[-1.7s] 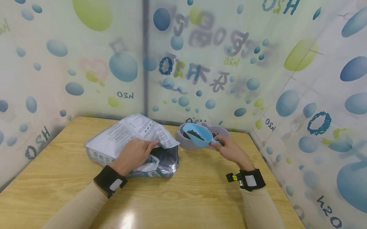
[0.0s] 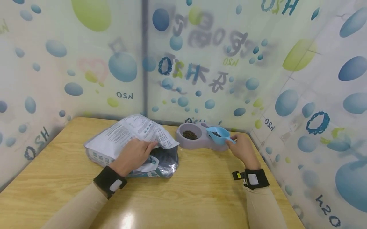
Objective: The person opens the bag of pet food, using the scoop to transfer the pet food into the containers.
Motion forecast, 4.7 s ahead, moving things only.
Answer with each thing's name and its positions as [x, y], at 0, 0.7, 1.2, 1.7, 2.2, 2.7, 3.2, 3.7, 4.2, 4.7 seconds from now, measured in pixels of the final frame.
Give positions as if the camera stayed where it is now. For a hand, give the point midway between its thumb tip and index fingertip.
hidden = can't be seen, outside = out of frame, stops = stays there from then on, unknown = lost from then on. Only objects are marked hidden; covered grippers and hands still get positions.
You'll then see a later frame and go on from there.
blue plastic scoop: [220, 135] [223, 136] [226, 136] [227, 134] [227, 131] [225, 129] [220, 129] [211, 132] [198, 141] [191, 154]
right hand: [225, 141] [229, 141] [231, 138] [234, 136] [231, 130] [230, 128] [227, 132] [218, 136] [208, 144] [203, 153]

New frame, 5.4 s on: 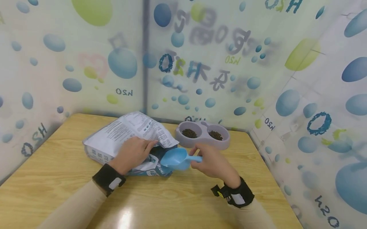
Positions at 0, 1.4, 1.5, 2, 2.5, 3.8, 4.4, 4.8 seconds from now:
blue plastic scoop: [178, 159] [165, 156] [164, 155] [162, 154] [162, 154] [166, 156] [169, 159] [171, 160]
right hand: [189, 160] [168, 154] [168, 154] [166, 155] [166, 157] [175, 164] [179, 165] [182, 165]

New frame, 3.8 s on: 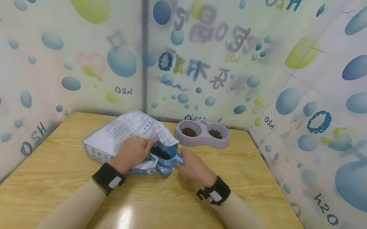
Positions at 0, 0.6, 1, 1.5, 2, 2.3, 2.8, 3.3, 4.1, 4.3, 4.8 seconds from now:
blue plastic scoop: [166, 155] [169, 158] [171, 159] [174, 159] [178, 158] [179, 158] [180, 157] [182, 156] [187, 147] [189, 145] [194, 140]
right hand: [175, 163] [179, 164] [182, 164] [186, 163] [190, 162] [192, 162] [193, 161] [194, 160] [198, 155] [200, 153] [203, 148]

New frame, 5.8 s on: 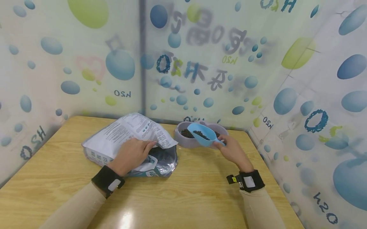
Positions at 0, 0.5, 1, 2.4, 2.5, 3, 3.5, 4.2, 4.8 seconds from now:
blue plastic scoop: [204, 134] [211, 132] [217, 132] [227, 132] [227, 132] [228, 130] [228, 130] [224, 130] [210, 138]
right hand: [212, 143] [218, 142] [223, 141] [232, 135] [232, 134] [232, 132] [232, 130] [230, 134] [217, 140]

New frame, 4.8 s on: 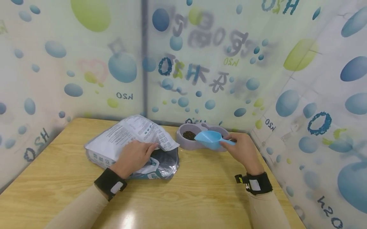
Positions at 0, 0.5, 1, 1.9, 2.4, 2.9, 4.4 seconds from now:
blue plastic scoop: [212, 140] [205, 152] [207, 155] stops
teal and white pet food bag: [132, 146] [132, 146] [132, 146] [132, 146] [131, 145] [132, 146] [142, 140]
left hand: [151, 151] [150, 152] [150, 152] [150, 151] [152, 149] [148, 141] [148, 137]
right hand: [219, 142] [214, 151] [217, 157] [210, 143] [182, 160] [166, 166] [173, 135]

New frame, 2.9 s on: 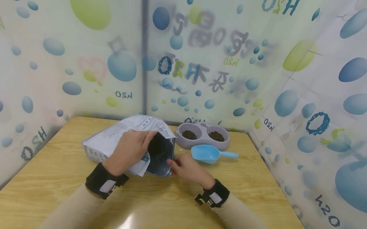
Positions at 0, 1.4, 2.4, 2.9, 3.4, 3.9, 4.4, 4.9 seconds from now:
teal and white pet food bag: [131, 145] [142, 139] [153, 146] [161, 141] stops
left hand: [148, 140] [149, 137] [130, 117] [135, 104] [127, 105] [124, 106] [128, 107] [132, 109]
right hand: [166, 166] [174, 134] [189, 116] [197, 117] [198, 116] [199, 117] [193, 117] [192, 119]

